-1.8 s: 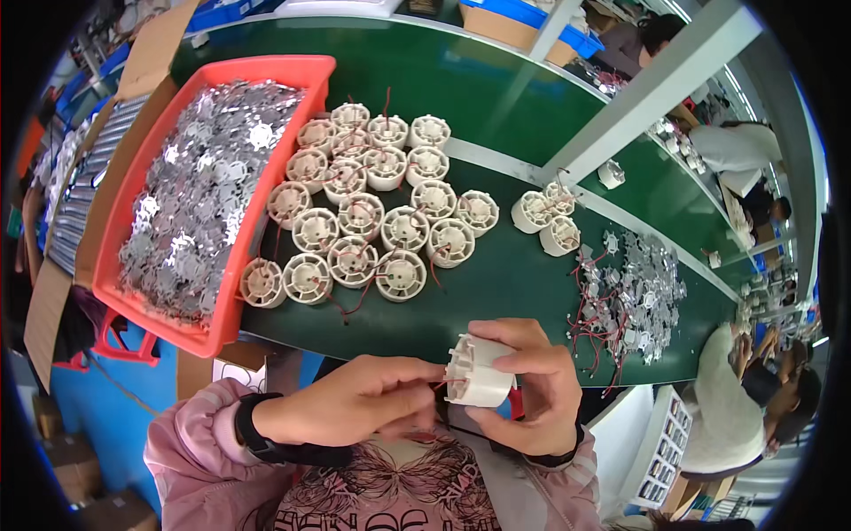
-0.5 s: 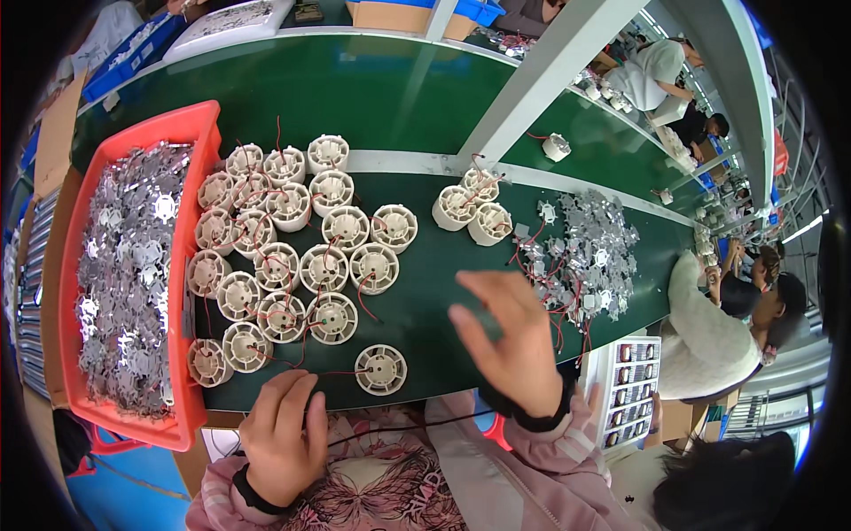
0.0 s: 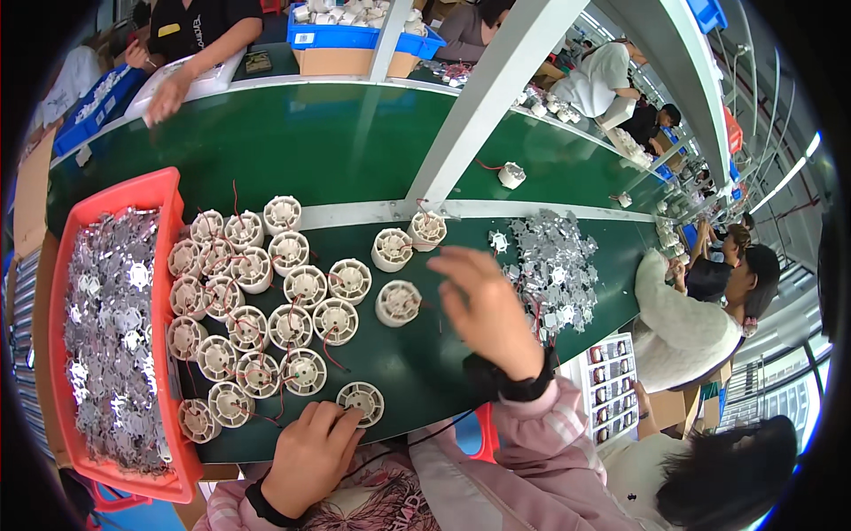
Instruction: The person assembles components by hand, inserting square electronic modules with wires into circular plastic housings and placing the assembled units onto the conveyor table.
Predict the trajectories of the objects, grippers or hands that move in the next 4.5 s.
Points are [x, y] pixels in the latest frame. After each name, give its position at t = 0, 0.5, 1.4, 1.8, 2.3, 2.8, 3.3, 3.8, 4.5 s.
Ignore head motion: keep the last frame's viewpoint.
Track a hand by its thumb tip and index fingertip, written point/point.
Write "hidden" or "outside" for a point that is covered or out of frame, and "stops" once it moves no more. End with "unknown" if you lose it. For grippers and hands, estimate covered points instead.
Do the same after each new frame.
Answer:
square module with metal plate and wires: hidden [496, 252] [498, 246] [356, 432] [407, 444] [395, 441] [383, 427] [366, 422] [386, 425]
left hand: [359, 436]/[358, 413] [352, 434]/[352, 415] [327, 463]/[325, 445] [371, 471]/[367, 435] [375, 460]/[381, 440] [377, 437]/[382, 427] [366, 430]/[367, 421] [356, 435]/[364, 419] [365, 442]/[371, 415]
right hand: [443, 299]/[432, 267] [499, 253]/[492, 241] [498, 261]/[498, 245] [409, 437]/[396, 433] [420, 440]/[415, 437] [400, 459]/[386, 418] [381, 448]/[368, 397] [390, 440]/[373, 425] [383, 447]/[389, 400]

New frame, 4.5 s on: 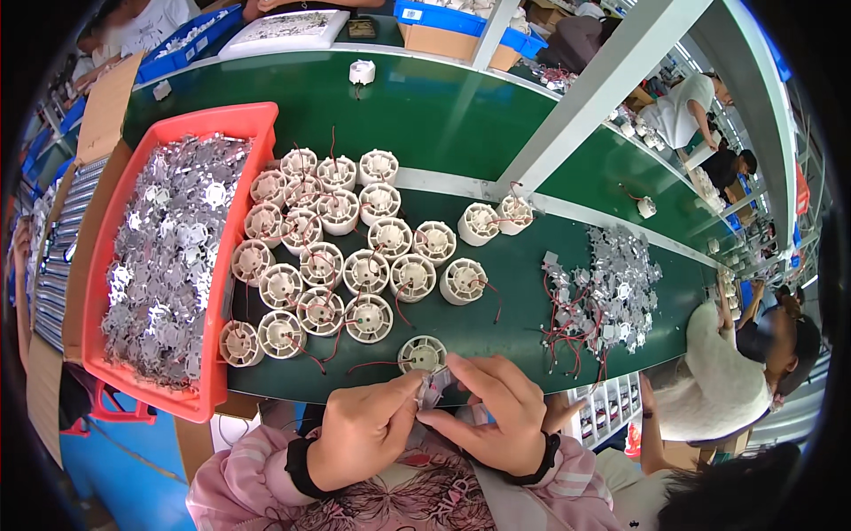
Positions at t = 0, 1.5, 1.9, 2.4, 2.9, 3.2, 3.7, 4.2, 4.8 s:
round white plastic housing: [423, 357] [425, 369] [430, 374] [435, 377] [419, 377] [417, 376] [417, 371] [413, 372] [435, 378]
square module with metal plate and wires: [435, 386] [431, 371] [436, 375] [439, 380] [422, 375] [421, 374] [420, 371] [416, 369] [440, 374]
left hand: [407, 400]/[422, 373] [423, 397]/[412, 347] [429, 402]/[419, 348] [433, 405]/[422, 353] [422, 395]/[411, 354] [419, 396]/[408, 353] [419, 392]/[408, 351] [415, 390]/[406, 354] [406, 392]/[400, 369]
right hand: [425, 408]/[448, 359] [437, 389]/[425, 351] [440, 394]/[425, 354] [441, 402]/[428, 363] [441, 386]/[423, 352] [431, 386]/[418, 350] [413, 370]/[408, 353] [416, 370]/[410, 347] [415, 409]/[418, 344]

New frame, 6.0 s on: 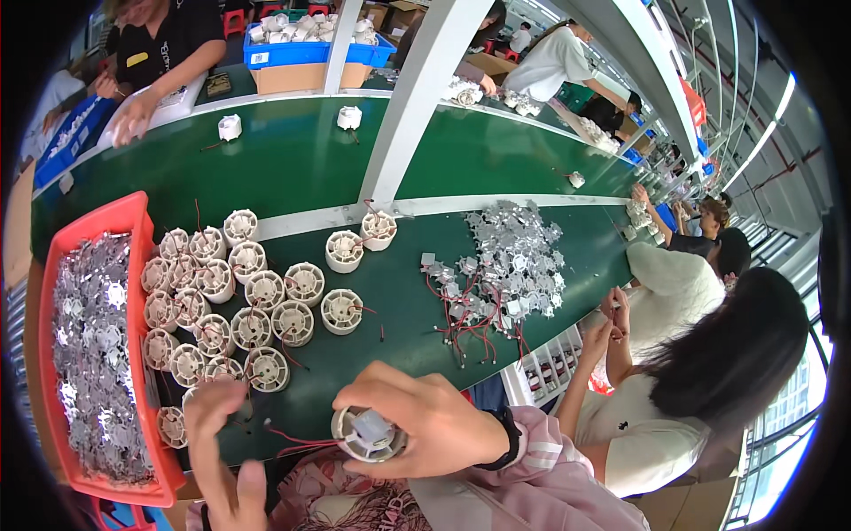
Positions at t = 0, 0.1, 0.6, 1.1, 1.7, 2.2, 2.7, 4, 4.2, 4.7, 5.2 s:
round white plastic housing: [368, 431] [352, 444] [332, 435] [332, 440] [344, 450] [362, 430] [362, 423] [361, 325] [321, 165] [424, 177] [424, 177]
square module with metal plate and wires: [371, 427] [352, 440] [331, 430] [331, 437] [340, 449] [360, 426] [364, 417] [388, 316] [331, 158] [427, 172] [427, 172]
round white plastic housing: [230, 127] [230, 127] [230, 127] [230, 127] [230, 127] [230, 127] [230, 127] [230, 127] [230, 127] [302, 126] [329, 128]
left hand: [262, 459]/[233, 406] [301, 467]/[254, 406] [308, 454]/[290, 401] [303, 443]/[310, 409] [305, 448]/[327, 422] [286, 423]/[331, 403] [298, 423]/[323, 399] [286, 419]/[290, 406] [310, 413]/[315, 404] [320, 421]/[319, 405] [316, 421]/[317, 412]
right hand: [352, 462]/[336, 406] [345, 468]/[324, 411] [325, 471]/[294, 398] [330, 478]/[291, 404] [342, 497]/[293, 411] [364, 484]/[300, 394] [348, 467]/[295, 379] [351, 368]/[311, 296] [319, 176]/[315, 139] [284, 125]/[295, 107] [313, 132]/[324, 122]

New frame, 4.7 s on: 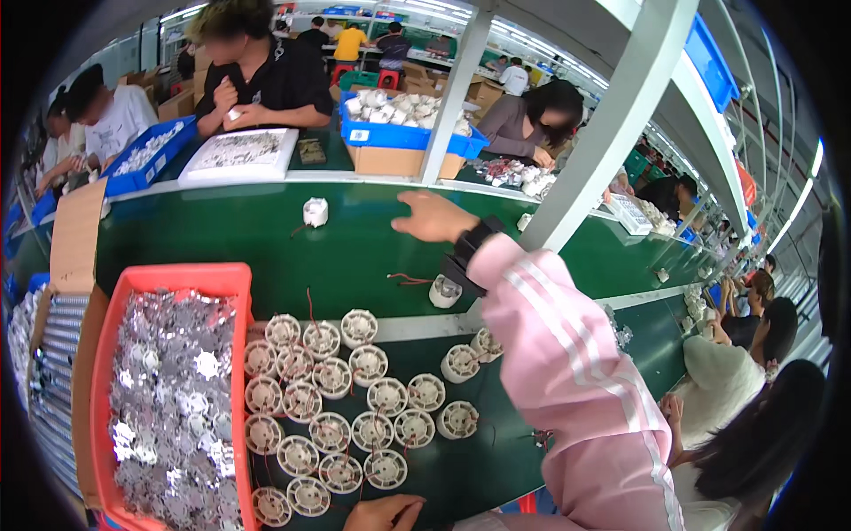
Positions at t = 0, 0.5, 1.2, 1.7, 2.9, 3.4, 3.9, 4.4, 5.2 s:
round white plastic housing: [418, 236] [423, 221] [360, 264] hidden [497, 391] stops
round white plastic housing: [315, 211] [315, 211] [338, 242] hidden outside [479, 509] [468, 505] [441, 486] [441, 486]
square module with metal plate and wires: hidden hidden hidden hidden hidden hidden hidden [529, 372] [570, 375]
left hand: [417, 511]/[418, 497] [413, 510]/[412, 501] [406, 503]/[408, 495] [418, 481]/[418, 457] outside/[396, 501] [450, 525]/[444, 493] [432, 519]/[427, 524] [421, 509]/[416, 499] [427, 530]/[435, 511]
right hand: [393, 224]/[400, 204] [405, 221]/[414, 211] [339, 254]/[322, 237] outside outside/[480, 510] outside/[466, 494] [462, 521]/[456, 481] [531, 387]/[534, 363] [559, 382]/[564, 370]

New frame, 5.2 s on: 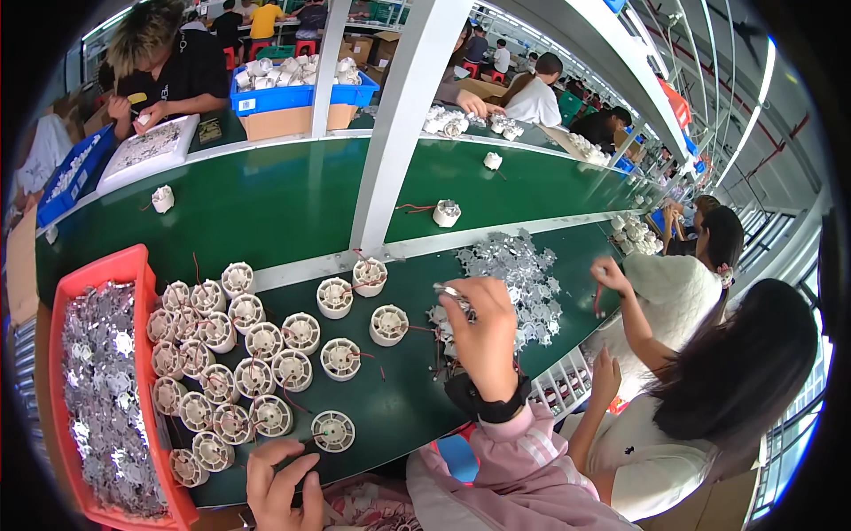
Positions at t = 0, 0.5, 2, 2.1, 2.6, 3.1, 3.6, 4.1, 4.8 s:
round white plastic housing: [332, 431] [332, 431] [332, 431] [332, 431] [344, 442] [349, 444] [360, 435] [352, 428] [341, 507]
square module with metal plate and wires: [455, 297] [348, 482] [367, 477] [367, 458] [353, 441] [355, 447] [354, 432] [355, 437] [356, 500]
left hand: [312, 479]/[310, 456] [360, 502]/[357, 493] [338, 500]/[331, 487] [336, 491]/[326, 474] [361, 466]/[324, 421] [368, 468]/[333, 427] [370, 462]/[337, 422] [359, 451]/[343, 432] [326, 513]/[319, 510]
right hand: [445, 306]/[446, 292] [357, 496]/[330, 471] [386, 483]/[352, 459] [385, 468]/[355, 440] [366, 456]/[337, 428] [372, 459]/[343, 435] [372, 434]/[360, 409] [375, 423]/[364, 403] [376, 520]/[332, 473]

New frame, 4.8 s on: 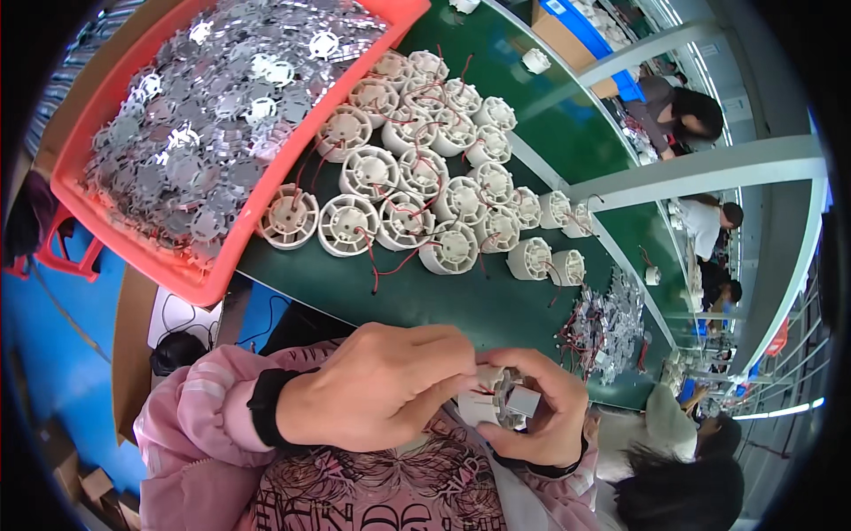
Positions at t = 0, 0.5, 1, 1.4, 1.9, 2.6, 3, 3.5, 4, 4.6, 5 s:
round white plastic housing: [487, 397] [502, 397] [520, 377] [505, 362] [500, 373] [583, 134] [577, 151] [577, 151] [577, 151] [577, 151] hidden
square module with metal plate and wires: [519, 400] [512, 405] [527, 386] [520, 370] [531, 383] [592, 130] [582, 150] [582, 150] [582, 150] [582, 150] hidden
round white plastic housing: [536, 60] [536, 60] [536, 60] [536, 60] [536, 60] [536, 60] [536, 60] [586, 109] [542, 75] hidden outside
round white plastic housing: [464, 4] [464, 4] [464, 4] [464, 4] [464, 4] [464, 4] [464, 4] [464, 4] outside [695, 28] [664, 306]
left hand: [457, 393]/[462, 387] [486, 385]/[491, 353] [514, 364]/[515, 345] [496, 360]/[492, 330] [484, 375]/[469, 359] [583, 530]/[643, 522] [627, 528]/[700, 509] [656, 400]/[720, 372] [635, 323]/[694, 293] [661, 333]/[681, 221] [611, 414]/[627, 320]
right hand: [475, 427]/[492, 355] [472, 435]/[499, 346] [540, 390]/[486, 297] [522, 391]/[500, 301] [468, 411]/[502, 336] [568, 142]/[580, 121] [600, 95]/[605, 81] [578, 112]/[585, 100] [540, 82]/[540, 62] [687, 70]/[687, 29] [630, 395]/[695, 317]

